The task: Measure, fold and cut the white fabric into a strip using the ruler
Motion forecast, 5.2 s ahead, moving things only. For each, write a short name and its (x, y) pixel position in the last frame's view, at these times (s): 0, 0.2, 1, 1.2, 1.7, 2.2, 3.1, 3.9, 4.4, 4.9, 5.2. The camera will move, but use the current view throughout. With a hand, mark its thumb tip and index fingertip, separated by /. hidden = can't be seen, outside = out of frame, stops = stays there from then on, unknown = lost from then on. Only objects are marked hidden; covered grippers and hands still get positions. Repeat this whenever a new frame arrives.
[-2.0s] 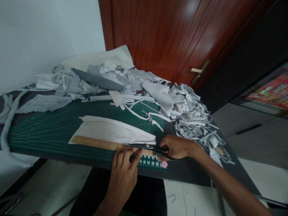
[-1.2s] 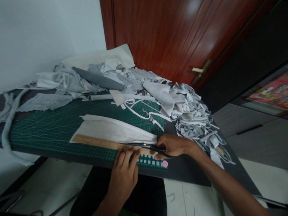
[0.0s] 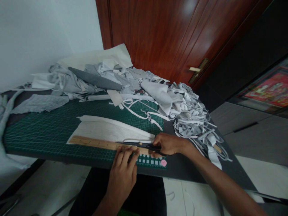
black scissors: (140, 145) (140, 145) (141, 144) (140, 144) (136, 144) (134, 143) (134, 143) (131, 143) (129, 142) stops
right hand: (154, 158)/(154, 156) (153, 158)/(155, 156) (153, 156)/(159, 156) (152, 158)/(161, 155) (148, 160)/(157, 154) (146, 159)/(153, 154) (146, 156)/(152, 155) (141, 159)/(153, 153) (139, 159)/(152, 153) stops

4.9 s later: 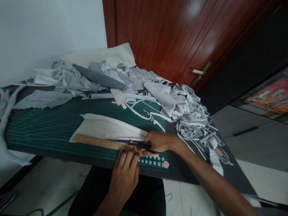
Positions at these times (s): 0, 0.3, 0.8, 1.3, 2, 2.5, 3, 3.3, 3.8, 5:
black scissors: (131, 142) (131, 142) (131, 142) (131, 142) (129, 141) (127, 141) (126, 141) (125, 141) (125, 140) (121, 140)
left hand: (135, 161)/(140, 154) (135, 161)/(140, 154) (135, 161)/(141, 154) (135, 161)/(141, 154) (133, 161)/(135, 150) (134, 161)/(135, 150) (134, 161)/(137, 150) (134, 160)/(137, 150) (134, 161)/(137, 151) (134, 161)/(137, 155)
right hand: (141, 158)/(153, 153) (141, 158)/(152, 153) (141, 156)/(152, 153) (143, 154)/(151, 152) (141, 156)/(151, 152) (139, 154)/(149, 151) (140, 151)/(146, 150) (139, 151)/(145, 151) (141, 148)/(145, 150) (135, 149)/(141, 149)

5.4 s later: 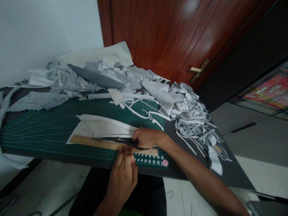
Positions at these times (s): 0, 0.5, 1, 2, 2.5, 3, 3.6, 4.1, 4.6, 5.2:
black scissors: (119, 140) (119, 140) (119, 140) (119, 139) (116, 138) (113, 138) (114, 138) (112, 138) (108, 138) (108, 138)
right hand: (135, 148)/(141, 149) (135, 148)/(140, 149) (136, 147)/(141, 148) (134, 148)/(142, 148) (130, 148)/(138, 147) (125, 149)/(134, 148) (128, 147)/(135, 146) (125, 150)/(134, 147) (123, 147)/(130, 147) (124, 146)/(129, 147)

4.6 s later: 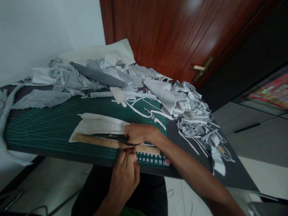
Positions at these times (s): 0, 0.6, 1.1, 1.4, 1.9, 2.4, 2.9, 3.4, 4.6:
black scissors: (111, 136) (110, 136) (109, 136) (106, 136) (106, 136) (107, 136) (102, 136) (98, 136) (97, 135)
wooden ruler: (115, 144) (115, 144) (115, 144) (115, 145) (114, 145) (115, 145) (109, 144) stops
left hand: (134, 159)/(138, 155) (134, 159)/(138, 154) (134, 159)/(138, 152) (136, 161)/(139, 155) (135, 161)/(139, 159) (136, 160)/(137, 154) (135, 159)/(133, 151) (136, 160)/(135, 153) (136, 160)/(135, 154)
right hand: (125, 146)/(132, 146) (126, 145)/(131, 145) (123, 145)/(131, 146) (120, 144)/(128, 145) (123, 143)/(127, 145) (120, 146)/(129, 146) (117, 144)/(124, 145) (113, 146)/(116, 140) (111, 147)/(114, 140)

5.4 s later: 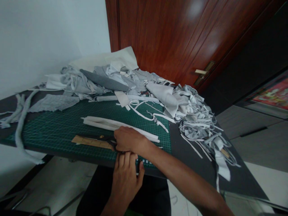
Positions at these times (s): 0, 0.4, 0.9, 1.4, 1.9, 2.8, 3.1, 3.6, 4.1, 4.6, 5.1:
black scissors: (102, 137) (104, 137) (105, 136) (109, 134) (113, 131) (129, 133) (139, 130) (150, 129) stops
thin white fabric strip: hidden hidden hidden (117, 144) (117, 144) (117, 144) (117, 144) (117, 144) (117, 144) (118, 144) (123, 146)
left hand: (139, 161)/(138, 157) (139, 161)/(139, 157) (139, 161)/(138, 155) (139, 161)/(138, 155) (140, 161)/(139, 154) (139, 162)/(139, 156) (140, 162)/(139, 157) (139, 160)/(139, 145) (136, 156)/(139, 144) stops
right hand: (116, 146)/(118, 142) (118, 147)/(121, 144) (119, 147)/(121, 146) (123, 144)/(127, 142) (125, 141)/(129, 140) (139, 145)/(147, 142) (150, 144)/(156, 139) (167, 137)/(162, 135) (166, 136)/(160, 134) (159, 145)/(158, 146) (160, 131)/(159, 131)

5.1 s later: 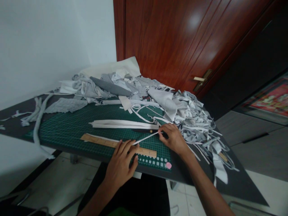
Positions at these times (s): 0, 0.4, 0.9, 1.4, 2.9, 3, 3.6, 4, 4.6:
black scissors: (151, 131) (151, 131) (151, 131) (151, 131) (151, 131) (151, 131) (151, 131) (146, 131) (158, 121)
thin white fabric strip: (126, 143) (132, 138) (140, 131) (177, 124) (198, 135) stops
pink tailor's chalk: (169, 166) (169, 166) (169, 166) (169, 166) (169, 164) (169, 164) (178, 152) (183, 145) hidden
left hand: (135, 156)/(140, 146) (136, 155)/(140, 144) (136, 155)/(140, 144) (136, 155)/(140, 144) (137, 156)/(140, 143) (137, 156)/(140, 143) (136, 156)/(138, 140) (121, 126)/(125, 123) (124, 127)/(124, 131)
right hand: (160, 133)/(158, 133) (166, 126)/(166, 126) (180, 123)/(180, 123) (206, 118)/(205, 119) (170, 169)/(167, 163) (172, 167)/(169, 162) (164, 134)/(160, 131) (144, 135)/(142, 130) (160, 125)/(160, 121)

